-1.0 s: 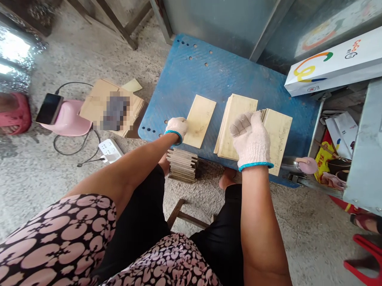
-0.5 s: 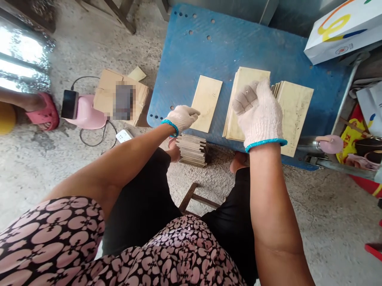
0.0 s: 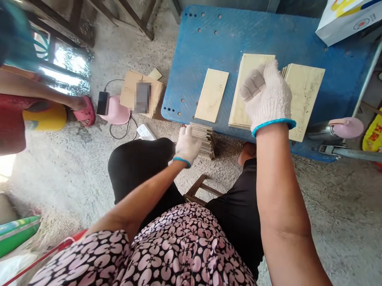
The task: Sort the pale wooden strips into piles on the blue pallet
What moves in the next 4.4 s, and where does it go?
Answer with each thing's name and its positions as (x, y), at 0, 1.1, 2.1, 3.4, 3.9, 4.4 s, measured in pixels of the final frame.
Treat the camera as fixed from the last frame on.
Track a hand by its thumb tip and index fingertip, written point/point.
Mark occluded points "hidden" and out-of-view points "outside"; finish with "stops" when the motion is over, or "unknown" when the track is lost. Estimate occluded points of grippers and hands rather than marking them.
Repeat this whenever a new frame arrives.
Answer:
pale wooden strip: hidden hidden (202, 165) (174, 128) (198, 90) (205, 91)
left hand: (199, 141)/(192, 127) (199, 170)/(198, 150) (196, 171)/(197, 170) (158, 129)/(163, 126) (192, 97)/(194, 94) (199, 100)/(200, 99)
right hand: (272, 52)/(262, 72) (274, 52)/(259, 70) (264, 54)/(255, 72) (279, 54)/(266, 67) (274, 54)/(262, 67) (268, 55)/(258, 70)

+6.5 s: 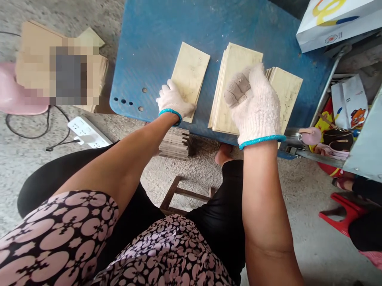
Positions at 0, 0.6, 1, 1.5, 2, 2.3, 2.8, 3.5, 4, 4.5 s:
left hand: (197, 107)/(172, 82) (199, 110)/(173, 84) (199, 111)/(171, 88) (202, 112)/(174, 90) (200, 114)/(176, 90) (194, 114)/(175, 89) (184, 182)/(171, 158) (182, 179)/(175, 156) stops
right hand: (257, 62)/(249, 72) (248, 64)/(241, 72) (248, 63)/(242, 72) (249, 65)/(242, 73) (246, 63)/(240, 74) (245, 60)/(239, 72) (251, 60)/(244, 76) (271, 74)/(257, 86) (281, 108)/(271, 113) (241, 153)/(238, 152)

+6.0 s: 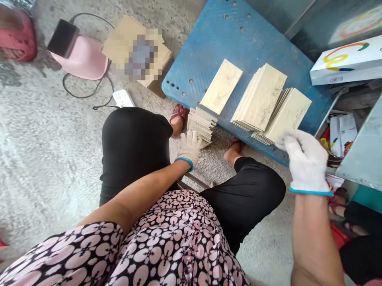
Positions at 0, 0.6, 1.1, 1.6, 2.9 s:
pale wooden strip: hidden (195, 145) hidden hidden (223, 77)
left hand: (195, 149)/(199, 140) (194, 155)/(192, 153) unknown
right hand: (284, 132)/(280, 127) (234, 101)/(234, 98) (237, 96)/(237, 95) (256, 86)/(252, 89) (231, 75)/(221, 85)

